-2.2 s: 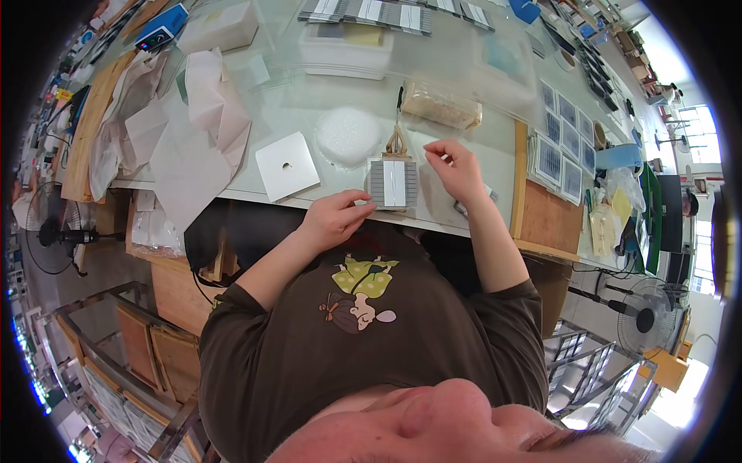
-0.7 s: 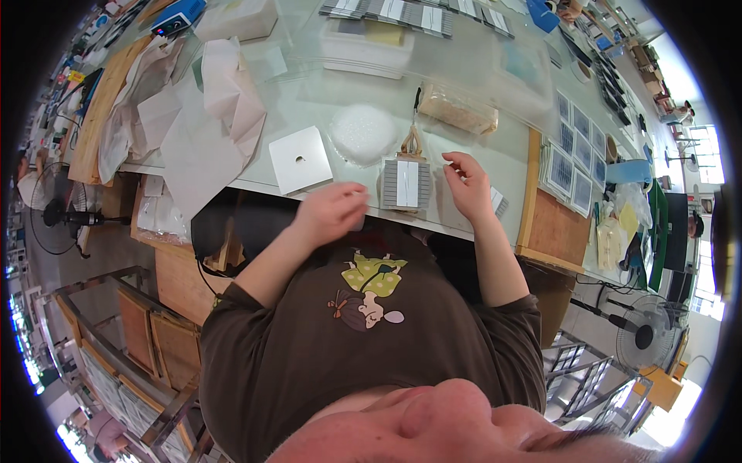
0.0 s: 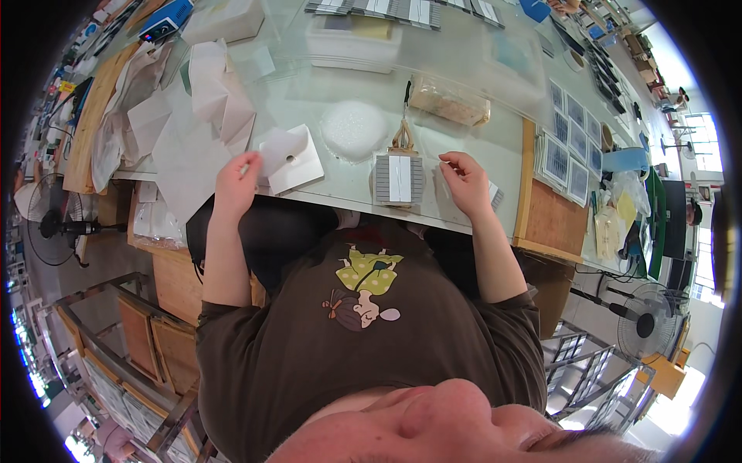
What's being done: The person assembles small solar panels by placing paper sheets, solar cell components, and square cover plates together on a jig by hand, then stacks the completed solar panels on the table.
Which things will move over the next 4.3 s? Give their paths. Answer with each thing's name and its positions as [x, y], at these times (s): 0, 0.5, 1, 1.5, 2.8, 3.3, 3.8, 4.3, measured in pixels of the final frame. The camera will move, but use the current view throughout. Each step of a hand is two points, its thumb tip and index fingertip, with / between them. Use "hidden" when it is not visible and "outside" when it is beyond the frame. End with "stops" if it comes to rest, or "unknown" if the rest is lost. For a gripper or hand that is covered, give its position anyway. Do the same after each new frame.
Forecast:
white square cover with hole: [283, 150] [401, 162] [399, 177] [399, 178] hidden hidden hidden hidden
left hand: [262, 163]/[259, 160] [380, 193]/[381, 179] [384, 186]/[367, 194] [385, 189]/[366, 193] [361, 163]/[350, 166] [369, 201]/[373, 208] [369, 202]/[372, 207] [376, 202]/[372, 185]
right hand: [443, 166]/[442, 158] [417, 178]/[414, 167] [416, 188]/[423, 169] [416, 190]/[425, 170] [431, 194]/[436, 179] [421, 191]/[429, 176] unknown

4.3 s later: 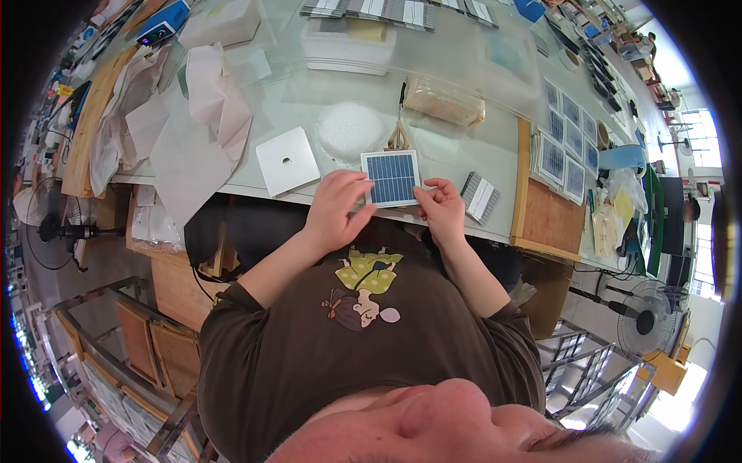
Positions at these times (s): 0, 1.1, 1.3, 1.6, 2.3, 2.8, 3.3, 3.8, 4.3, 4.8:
small striped solar cell panel: [392, 178] [575, 178] stops
clear square glass plate: hidden hidden hidden hidden [462, 107] [397, 182] hidden hidden hidden hidden
translucent square sheet: hidden hidden hidden hidden hidden [344, 133] [395, 185] stops
left hand: [370, 203]/[367, 186] [375, 209]/[376, 207] [369, 208]/[370, 207] [367, 215]/[368, 213] [343, 147]/[340, 145] [329, 135]/[329, 135] [366, 183]/[374, 188] [376, 178]/[365, 181] [375, 175]/[362, 181] [370, 207]/[366, 190]
right hand: [417, 189]/[425, 184] [588, 193]/[588, 195] [556, 162]/[563, 161] [446, 125]/[462, 102] [493, 92]/[488, 89] [415, 194]/[421, 181] [406, 183]/[405, 167] [407, 182]/[423, 160] [406, 185]/[422, 161] [460, 187]/[477, 166]

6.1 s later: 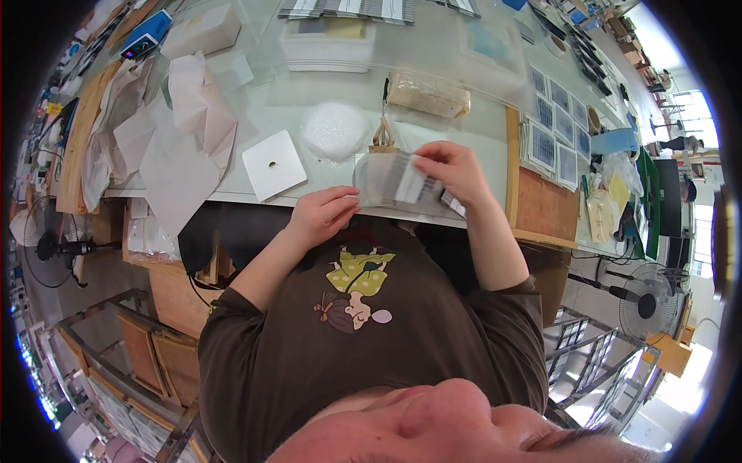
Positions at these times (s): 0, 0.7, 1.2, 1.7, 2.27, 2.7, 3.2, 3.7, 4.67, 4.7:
small striped solar cell panel: [413, 183] [384, 179] [384, 179] [385, 179] [384, 180] [385, 178] [385, 178] [383, 178] hidden hidden
white square cover with hole: [274, 164] [274, 164] [274, 164] [274, 164] [274, 164] [269, 164] [235, 125] [444, 141] [424, 159] [424, 159]
left hand: [353, 211]/[354, 203] [355, 209]/[361, 201] [354, 211]/[362, 203] [351, 212]/[362, 204] [351, 214]/[359, 205] [273, 198]/[261, 177] [235, 161]/[230, 154] [356, 206]/[358, 193] unknown
right hand: [421, 160]/[421, 154] [381, 164]/[381, 157] [414, 160]/[411, 153] [412, 164]/[408, 156] [419, 160]/[415, 152] [430, 162]/[428, 156] [422, 166]/[420, 160] [458, 148]/[437, 146] [447, 150]/[424, 145] [446, 150]/[424, 145]

